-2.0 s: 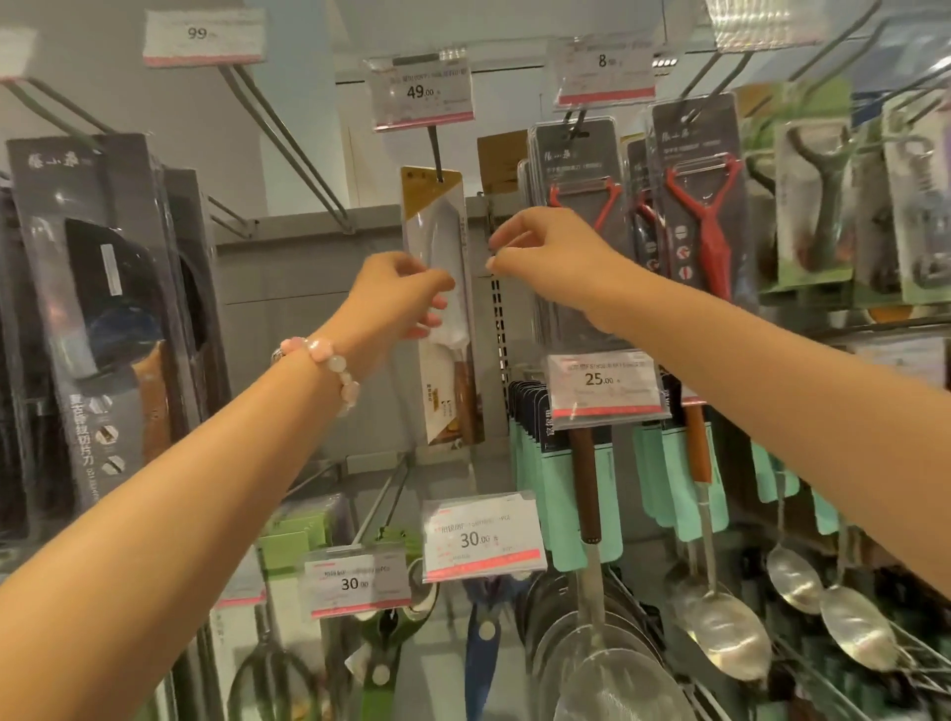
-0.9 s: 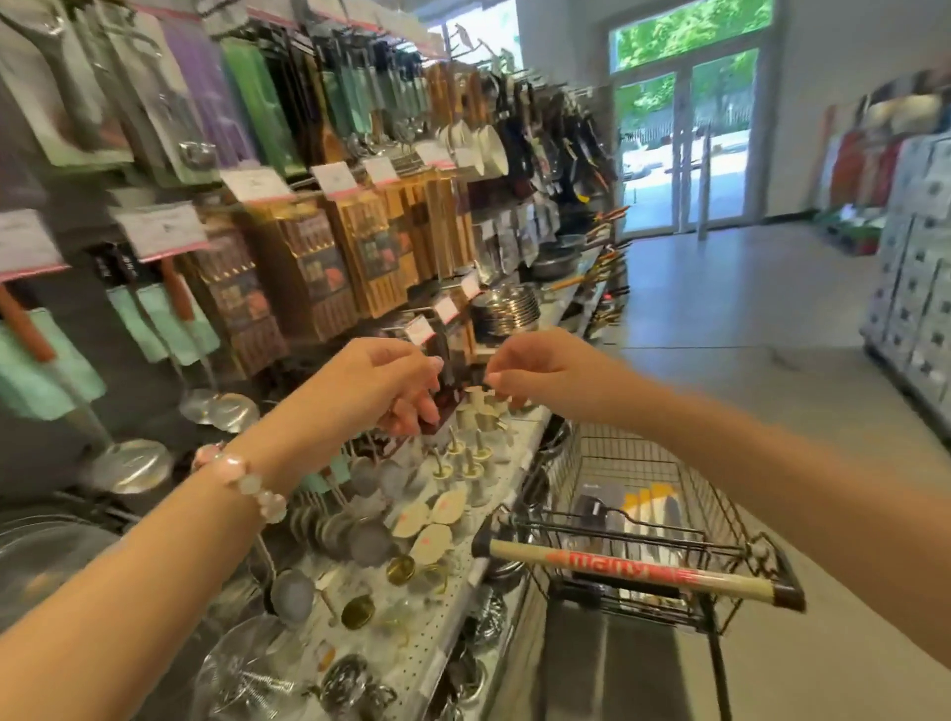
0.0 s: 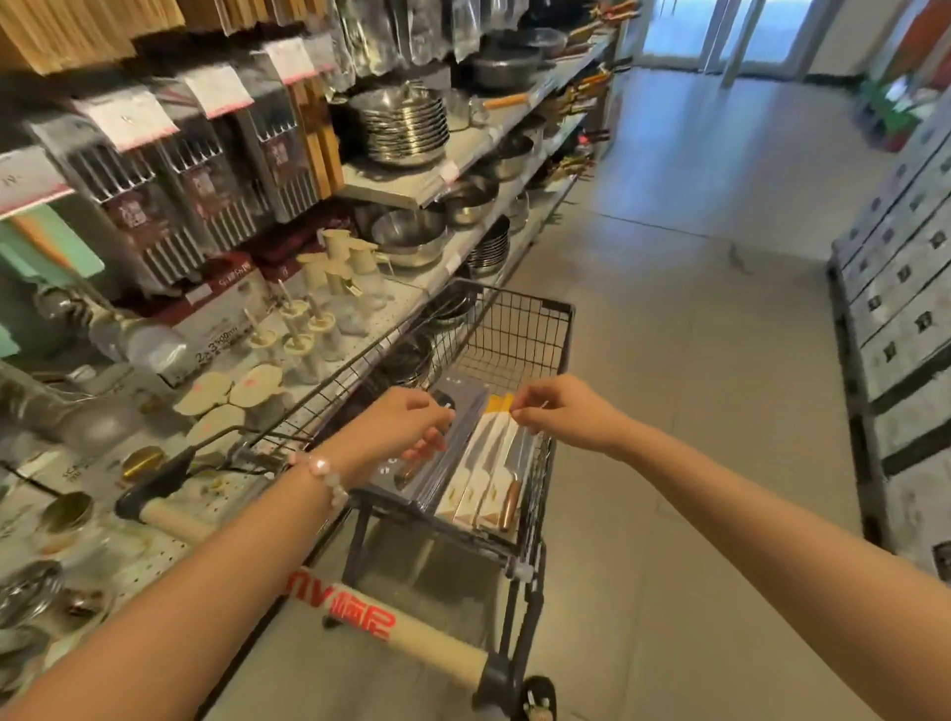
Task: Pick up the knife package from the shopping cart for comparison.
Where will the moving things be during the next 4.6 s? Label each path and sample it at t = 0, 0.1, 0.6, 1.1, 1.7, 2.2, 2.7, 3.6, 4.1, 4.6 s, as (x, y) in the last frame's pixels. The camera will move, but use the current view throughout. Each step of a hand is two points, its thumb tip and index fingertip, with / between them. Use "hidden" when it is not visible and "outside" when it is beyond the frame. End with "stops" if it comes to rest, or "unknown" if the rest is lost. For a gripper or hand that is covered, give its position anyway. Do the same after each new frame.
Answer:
yellow-white packaged knife with wooden handle: (489, 465) (489, 465) (489, 465) (489, 465) (492, 459) (498, 459) (501, 465) (506, 467) (511, 463) (508, 455)
yellow-white packaged knife with wooden handle: (511, 473) (511, 473) (511, 473) (511, 473) (511, 473) (511, 473) (511, 473) (519, 455) (516, 449) (513, 439)
left hand: (450, 414)/(450, 432) (452, 409)/(452, 425) (450, 404)/(449, 415) (462, 434)/(463, 438) (485, 481)/(474, 480) (490, 471)/(483, 471) (503, 485)/(497, 480) (506, 484)/(507, 477) (522, 466)/(514, 480) (515, 466)/(507, 471)
right hand: (513, 409)/(512, 415) (511, 401)/(510, 406) (484, 391)/(491, 396) (491, 422)/(492, 424) (503, 444)/(501, 447) (503, 445)/(501, 448) (517, 451)/(498, 456) (521, 456)/(509, 460) (520, 453)/(512, 455) (510, 443)/(511, 440)

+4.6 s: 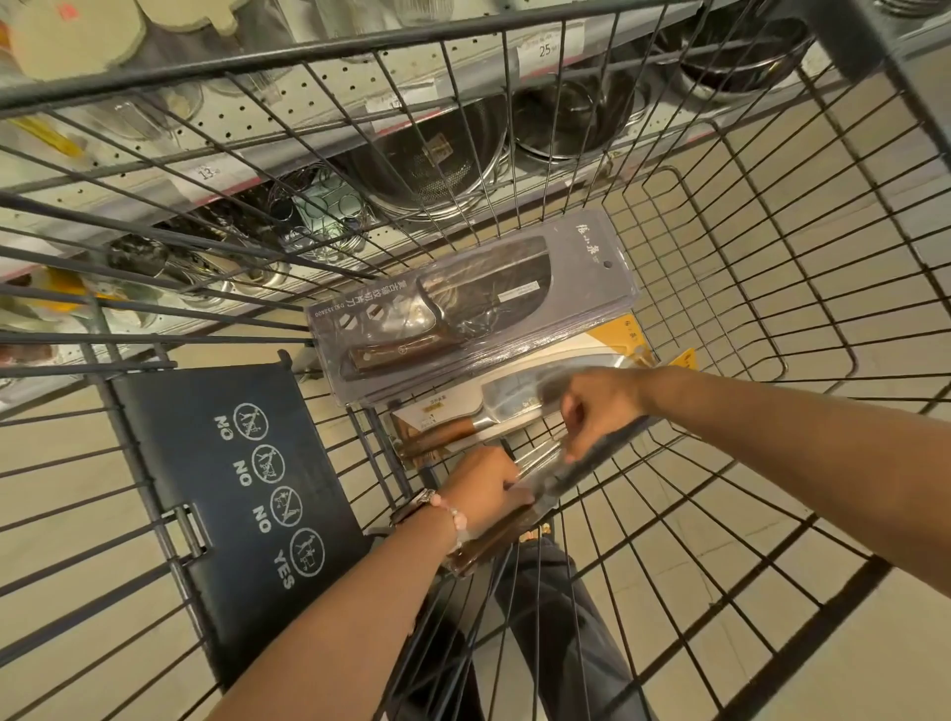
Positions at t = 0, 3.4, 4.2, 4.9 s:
yellow-white packaged knife with wooden handle: (514, 395) (596, 340) hidden hidden
yellow-white packaged knife with wooden handle: (544, 464) (522, 105) hidden hidden
left hand: (538, 490)/(512, 501) (441, 266)/(278, 354) unknown
right hand: (560, 462)/(570, 446) (602, 334)/(611, 339) unknown

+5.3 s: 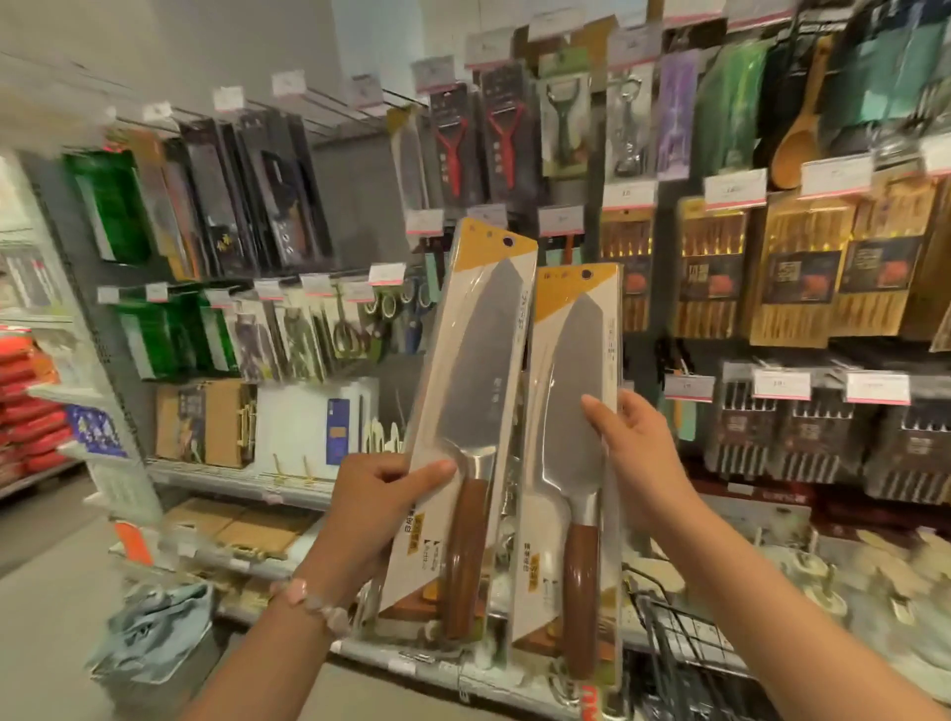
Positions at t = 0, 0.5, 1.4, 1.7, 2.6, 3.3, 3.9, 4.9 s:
yellow-white packaged knife with wooden handle: (568, 468) (342, 404) (341, 284) (335, 258) (359, 213) (355, 196) (363, 196) (388, 193)
yellow-white packaged knife with wooden handle: (464, 434) (248, 377) (302, 270) (303, 247) (323, 202) (319, 195) stops
left hand: (451, 464)/(441, 498) (222, 414)/(230, 446) (297, 286)/(302, 294) (299, 255)/(301, 266) (318, 203)/(323, 215) (315, 200)/(321, 208) stops
right hand: (584, 395)/(575, 391) (384, 337)/(388, 340) (366, 256)/(373, 254) (363, 229)/(371, 230) (381, 175)/(390, 176) (377, 153)/(381, 154) (382, 153)/(384, 155) (402, 164)/(416, 157)

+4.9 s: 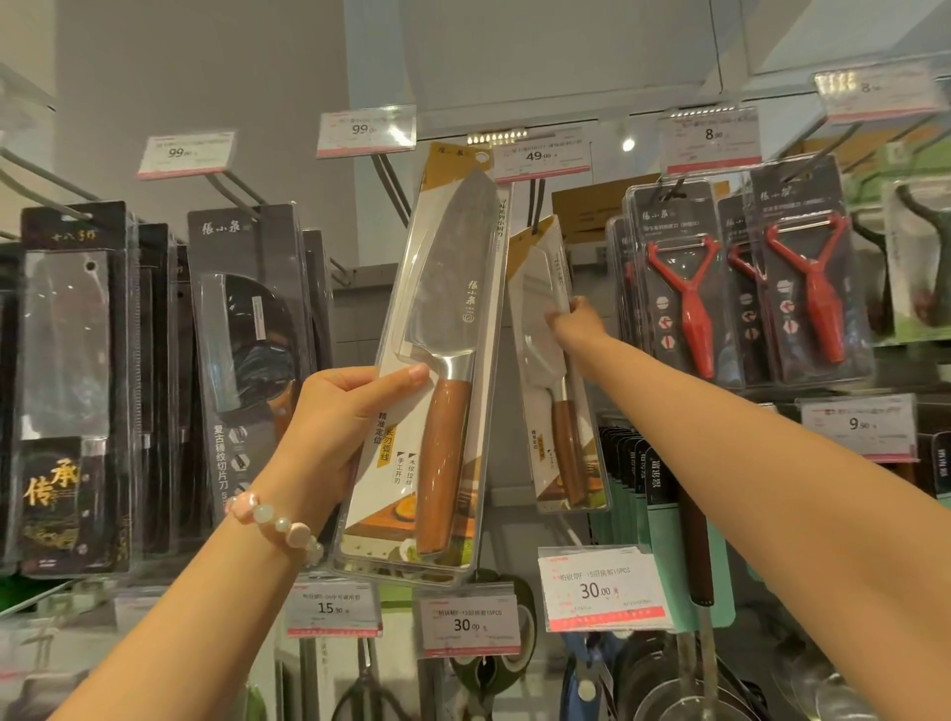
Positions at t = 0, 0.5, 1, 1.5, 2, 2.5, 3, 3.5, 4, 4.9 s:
yellow-white packaged knife with wooden handle: (553, 364) (537, 365) (536, 413) (536, 413) (536, 413) (536, 413) hidden hidden hidden hidden
yellow-white packaged knife with wooden handle: (432, 361) (450, 364) (476, 382) (549, 403) (626, 416) (596, 362) (580, 370) (552, 365) (551, 359) (558, 321)
yellow-white packaged knife with wooden handle: hidden hidden (423, 377) (451, 402) (455, 370) (443, 360) (439, 360) (443, 360) (454, 360) (484, 369)
left hand: (428, 370)/(428, 391) (447, 378)/(445, 403) (469, 398)/(462, 424) (467, 401)/(468, 423) (464, 374)/(460, 385) (451, 357)/(451, 376) (451, 355)/(451, 374) (453, 354)/(453, 372) (458, 357)/(459, 373) (488, 359)/(489, 374)
right hand: (549, 312)/(562, 304) (527, 284)/(520, 299) (473, 356)/(486, 352) (557, 363)/(547, 356) (609, 378)/(598, 366) (577, 336)/(573, 322) (565, 344)/(560, 338) (539, 350)/(554, 337) (552, 365)/(570, 354) (476, 378)/(488, 350)

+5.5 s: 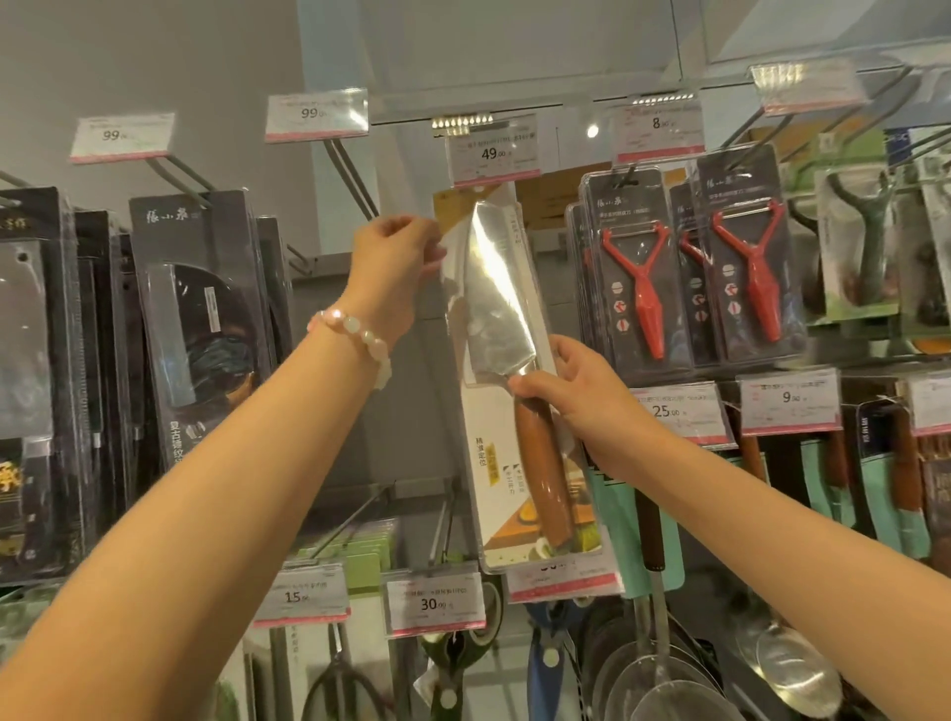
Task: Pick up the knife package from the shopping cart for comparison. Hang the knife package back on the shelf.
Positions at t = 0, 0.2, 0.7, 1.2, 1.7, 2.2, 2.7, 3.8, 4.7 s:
yellow-white packaged knife with wooden handle: (514, 379) (542, 374) (540, 356) (528, 351) (531, 354) (505, 351) (504, 351) (611, 499) hidden
left hand: (437, 230)/(437, 229) (467, 195)/(471, 192) (465, 158)/(466, 166) (461, 157)/(463, 162) (462, 159)/(464, 163) (464, 159)/(463, 162) (460, 198)/(459, 197) outside unknown
right hand: (506, 381)/(508, 351) (530, 383)/(530, 346) (533, 371)/(534, 332) (522, 361)/(518, 332) (523, 350)/(526, 347) (496, 355)/(516, 340) (503, 371)/(534, 357) outside unknown

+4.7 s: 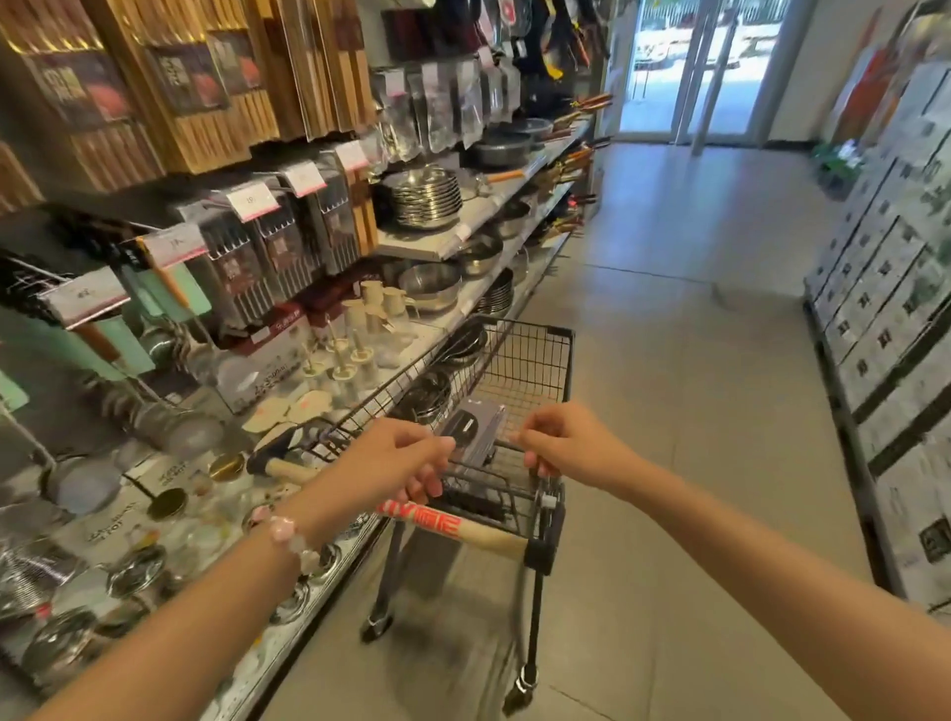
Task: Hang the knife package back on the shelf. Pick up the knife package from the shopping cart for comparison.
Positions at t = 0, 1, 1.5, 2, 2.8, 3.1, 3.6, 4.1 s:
left hand: (452, 438)/(449, 470) (479, 390)/(487, 400) (453, 405)/(461, 412) (459, 444)/(450, 444) (458, 466)/(440, 453) (481, 441)/(461, 445) (479, 431)/(477, 433) (470, 430)/(468, 438)
right hand: (510, 433)/(513, 447) (521, 362)/(530, 371) (484, 392)/(490, 391) (482, 427)/(483, 428) (467, 419)/(470, 423) (476, 418)/(475, 423) (494, 408)/(495, 403) (485, 428)/(482, 433)

